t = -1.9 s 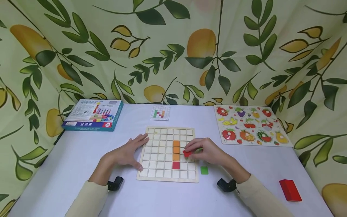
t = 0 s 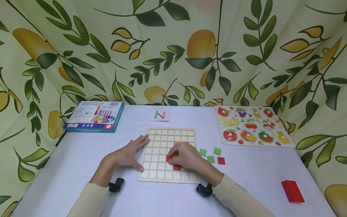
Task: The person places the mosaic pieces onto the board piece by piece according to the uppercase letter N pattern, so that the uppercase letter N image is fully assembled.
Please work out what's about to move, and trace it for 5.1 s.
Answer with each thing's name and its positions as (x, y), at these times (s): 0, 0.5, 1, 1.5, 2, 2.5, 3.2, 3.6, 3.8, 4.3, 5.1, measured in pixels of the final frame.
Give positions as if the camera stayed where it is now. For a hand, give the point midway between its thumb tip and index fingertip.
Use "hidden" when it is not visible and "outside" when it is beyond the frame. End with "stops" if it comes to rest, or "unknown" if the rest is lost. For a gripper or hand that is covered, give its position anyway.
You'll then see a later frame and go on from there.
red square tile: (221, 161) (221, 161) (221, 161) (221, 161) (221, 161) (221, 161) (221, 161) (221, 162) (222, 162) (219, 156) (194, 147)
right hand: (169, 162) (169, 162) (169, 162) (172, 160) (200, 158) (220, 161) (222, 166) (222, 166) (223, 166) (222, 160) (195, 151)

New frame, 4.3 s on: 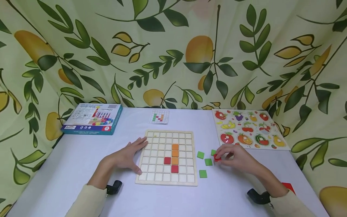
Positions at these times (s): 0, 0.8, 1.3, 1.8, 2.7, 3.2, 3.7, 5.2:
red square tile: (217, 158) (192, 149) (174, 151) (161, 151) stops
right hand: (219, 163) (193, 153) (174, 153) (161, 154) (161, 156) (161, 157) (161, 157) (214, 154)

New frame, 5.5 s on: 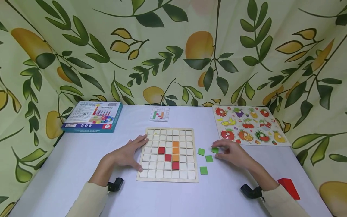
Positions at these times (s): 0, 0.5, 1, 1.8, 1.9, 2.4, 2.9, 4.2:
green square tile: (215, 150) (215, 151) (214, 148) (199, 144) (196, 143) (178, 141) (167, 142) (155, 144)
right hand: (215, 153) (215, 154) (214, 150) (200, 147) (197, 146) (179, 144) (167, 144) (155, 147)

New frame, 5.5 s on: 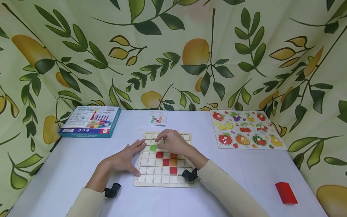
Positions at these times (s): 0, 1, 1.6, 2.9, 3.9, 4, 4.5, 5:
green square tile: (198, 156) (198, 156) (198, 157) (196, 144) (170, 150) (167, 151) (154, 153) (153, 155)
right hand: (157, 146) (197, 148) (198, 156) (196, 147) (170, 153) (167, 154) (154, 156) (153, 157)

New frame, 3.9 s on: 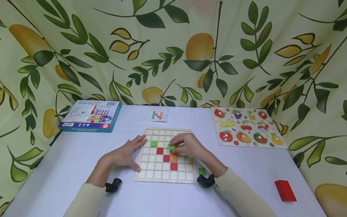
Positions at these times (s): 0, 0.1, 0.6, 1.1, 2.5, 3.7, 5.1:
green square tile: (171, 146) (168, 147) (155, 149) (154, 150) stops
right hand: (171, 150) (168, 151) (155, 152) (154, 153) (152, 155) (200, 158) (208, 163)

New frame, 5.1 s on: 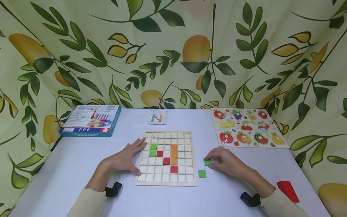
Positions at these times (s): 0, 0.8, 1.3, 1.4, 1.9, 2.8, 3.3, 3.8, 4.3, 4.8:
green square tile: (208, 162) (203, 158) (194, 160) (192, 161) (176, 163) (154, 159) (152, 161) stops
right hand: (208, 165) (203, 161) (194, 164) (191, 164) (175, 167) (153, 162) (152, 164) stops

